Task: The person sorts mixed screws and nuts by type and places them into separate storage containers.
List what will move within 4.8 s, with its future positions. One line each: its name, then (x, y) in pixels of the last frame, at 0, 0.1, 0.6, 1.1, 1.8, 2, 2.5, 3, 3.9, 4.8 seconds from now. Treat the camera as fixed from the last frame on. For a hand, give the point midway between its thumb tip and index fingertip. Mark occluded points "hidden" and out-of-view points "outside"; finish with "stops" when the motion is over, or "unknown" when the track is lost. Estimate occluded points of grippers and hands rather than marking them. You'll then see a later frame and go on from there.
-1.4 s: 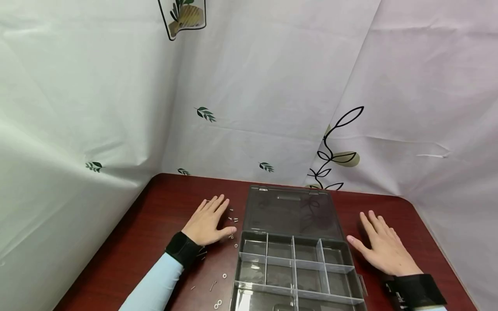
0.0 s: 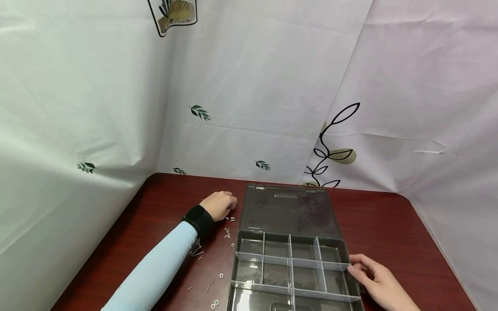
short silver screw: hidden hidden (232, 211) (244, 222) (251, 237) (253, 241) stops
short silver screw: (228, 219) (228, 219) (228, 219) (228, 219) (228, 219) (228, 219) (228, 219) (228, 219) (228, 217) (242, 226)
left hand: (230, 211) (230, 210) (230, 211) (242, 223) (260, 233) (255, 227) (241, 217) (231, 218) (226, 219) (240, 227)

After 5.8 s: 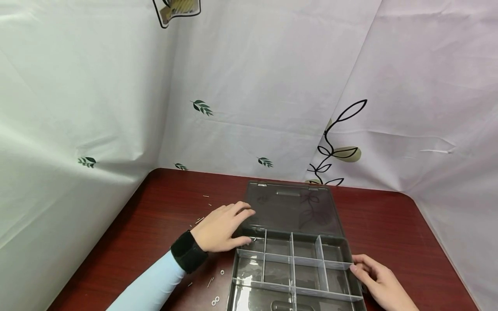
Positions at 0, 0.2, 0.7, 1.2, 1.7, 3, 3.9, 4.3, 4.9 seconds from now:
short silver screw: (234, 217) (234, 217) (234, 217) (234, 217) (233, 215) (244, 227) (257, 240) stops
left hand: (254, 228) (248, 223) (237, 216) (235, 218) (230, 219) (241, 231) (251, 224) (244, 217) (236, 219)

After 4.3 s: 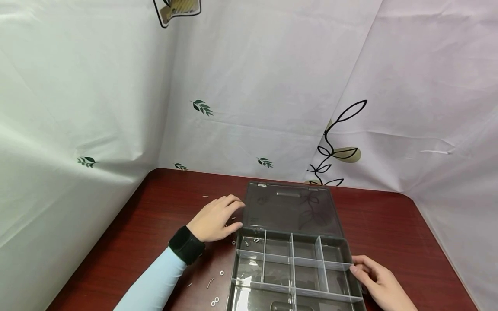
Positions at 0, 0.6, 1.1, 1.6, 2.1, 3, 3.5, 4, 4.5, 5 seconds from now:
short silver screw: (233, 218) (233, 218) (234, 218) (233, 220) (236, 219) (262, 244) stops
left hand: (244, 217) (236, 220) (233, 223) (230, 224) (234, 222) (244, 223) (232, 223) (227, 232) (226, 234) (225, 231)

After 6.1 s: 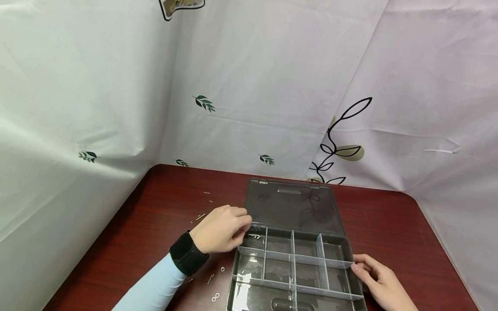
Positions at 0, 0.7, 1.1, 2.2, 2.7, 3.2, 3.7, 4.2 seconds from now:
long silver bolt: hidden hidden hidden hidden (181, 240) (183, 239) (201, 234) (215, 236)
left hand: (240, 234) (248, 223) (237, 219) (192, 236) (180, 244) (182, 243) (199, 238) (213, 239)

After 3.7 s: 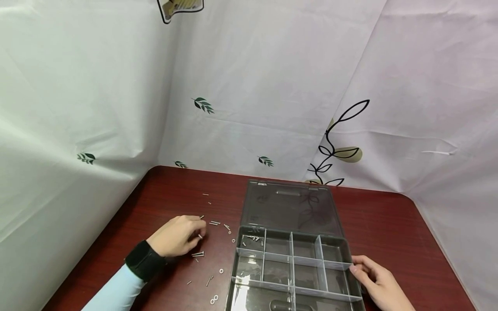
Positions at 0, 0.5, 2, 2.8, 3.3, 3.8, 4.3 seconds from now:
long silver bolt: (200, 236) (214, 238) (230, 240) (261, 239) (279, 250) (279, 250) hidden
left hand: (198, 240) (212, 241) (227, 243) (259, 240) (282, 249) (257, 238) (228, 238)

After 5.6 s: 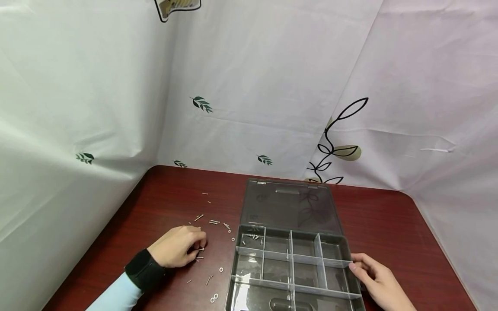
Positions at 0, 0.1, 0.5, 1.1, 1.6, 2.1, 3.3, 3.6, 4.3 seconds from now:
long silver bolt: (200, 250) (201, 249) (207, 244) (245, 235) (271, 243) hidden hidden hidden hidden
left hand: (197, 252) (197, 252) (204, 246) (239, 237) (272, 243) (266, 249) (201, 244) (198, 262) (204, 288)

